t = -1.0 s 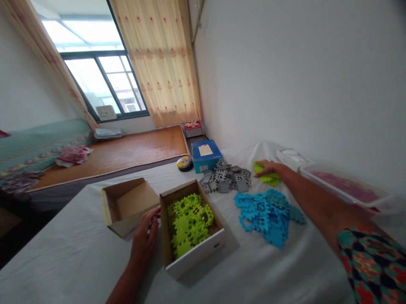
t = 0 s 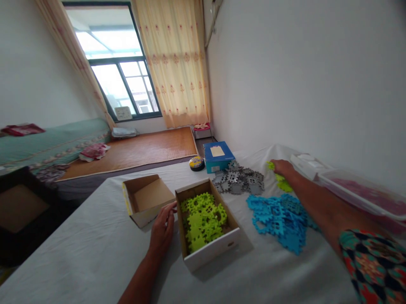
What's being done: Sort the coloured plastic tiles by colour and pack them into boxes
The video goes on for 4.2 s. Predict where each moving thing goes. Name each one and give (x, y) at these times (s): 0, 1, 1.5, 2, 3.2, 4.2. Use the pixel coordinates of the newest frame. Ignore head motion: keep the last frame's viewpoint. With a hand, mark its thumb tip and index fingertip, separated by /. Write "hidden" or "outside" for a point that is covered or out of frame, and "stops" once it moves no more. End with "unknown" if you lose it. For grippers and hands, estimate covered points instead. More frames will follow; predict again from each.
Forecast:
handful of green tiles: (271, 166) (202, 207) hidden hidden hidden hidden
few green tiles: hidden (279, 172) (279, 172) (273, 168) (265, 154) hidden
few green tiles: hidden (289, 187) (289, 187) (289, 187) (289, 187) (282, 181)
right hand: (275, 169)/(271, 163) (202, 209)/(195, 192) (281, 190)/(275, 168) (266, 170)/(269, 162) (259, 156)/(262, 153) (276, 181)/(275, 177)

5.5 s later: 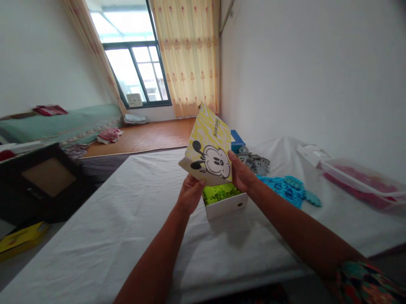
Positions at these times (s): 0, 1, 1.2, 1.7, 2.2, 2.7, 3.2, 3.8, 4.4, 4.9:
white cardboard shoebox: (225, 203) (225, 203) (224, 206) (274, 150) (278, 151) stops
yellow cartoon box lid: (209, 149) (221, 184) (219, 183) (270, 131) (277, 138) (281, 143) stops
blue box lid with label: (236, 138) (236, 138) (236, 138) (236, 138) (236, 138) (228, 136) (228, 129) (179, 165) (173, 179) (163, 179)
teal shoebox: (237, 147) (237, 147) (237, 147) (237, 147) (237, 147) (237, 147) (237, 147) (237, 147) (224, 133) (207, 185)
left hand: (206, 180)/(206, 169) (204, 179)/(200, 175) (203, 179)/(198, 174) (206, 180)/(207, 177) (208, 185)/(209, 184) (208, 187)/(211, 187) (207, 188)/(211, 188) (191, 181)/(195, 176) (203, 191)/(206, 191) (174, 171)/(179, 167)
right hand: (228, 153)/(217, 149) (231, 177)/(228, 175) (232, 181)/(229, 171) (287, 137)/(284, 130) unknown

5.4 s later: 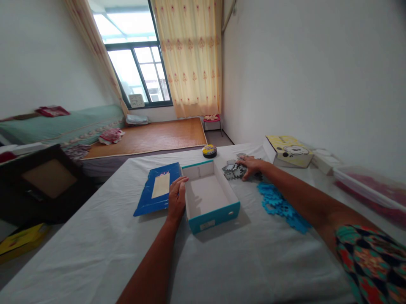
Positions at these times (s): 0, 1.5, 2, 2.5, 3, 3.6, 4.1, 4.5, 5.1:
handful of grey tiles: (240, 169) (202, 197) (202, 197) (202, 197) (202, 197) (202, 197) (202, 197) (202, 197) hidden
handful of grey tiles: hidden hidden hidden (255, 167) (245, 165) (246, 164) (229, 153) hidden hidden
right hand: (245, 181)/(236, 163) (231, 165)/(224, 154) (300, 153)/(315, 150) (262, 176)/(260, 156) (245, 176)/(242, 162) (250, 171)/(246, 158) (230, 168)/(224, 149) (233, 165)/(228, 154) (262, 175)/(257, 170)

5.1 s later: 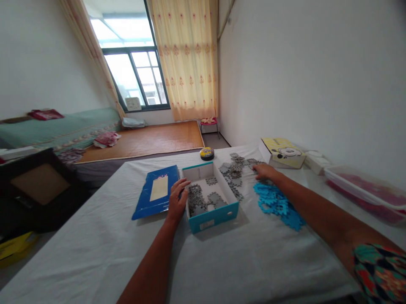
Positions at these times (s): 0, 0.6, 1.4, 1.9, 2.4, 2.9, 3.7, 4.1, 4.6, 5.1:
handful of grey tiles: hidden (230, 170) (237, 169) (203, 185) hidden hidden hidden hidden hidden hidden
handful of grey tiles: hidden hidden (234, 190) (234, 190) (229, 184) (228, 177) hidden hidden hidden hidden
few grey tiles: hidden hidden hidden hidden hidden hidden (244, 179) (241, 176) (238, 176) (237, 173)
right hand: (259, 177)/(254, 172) (221, 172)/(218, 161) (239, 174)/(232, 166) (214, 171)/(207, 154) (232, 198)/(220, 184) (233, 183)/(225, 175) (244, 190)/(239, 170) (241, 185)/(236, 170) (237, 187)/(233, 169) (242, 183)/(232, 168)

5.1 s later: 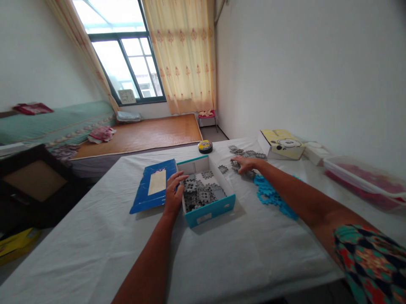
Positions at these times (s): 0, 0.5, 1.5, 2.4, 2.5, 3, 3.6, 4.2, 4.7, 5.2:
right hand: (240, 175)/(230, 161) (237, 171)/(229, 164) (248, 180)/(243, 173) (239, 157)/(243, 151) (242, 154)/(246, 148) (246, 170)/(245, 157) (246, 165)/(248, 157) (251, 155)/(252, 152) (238, 152)/(240, 148) (228, 164)/(227, 156)

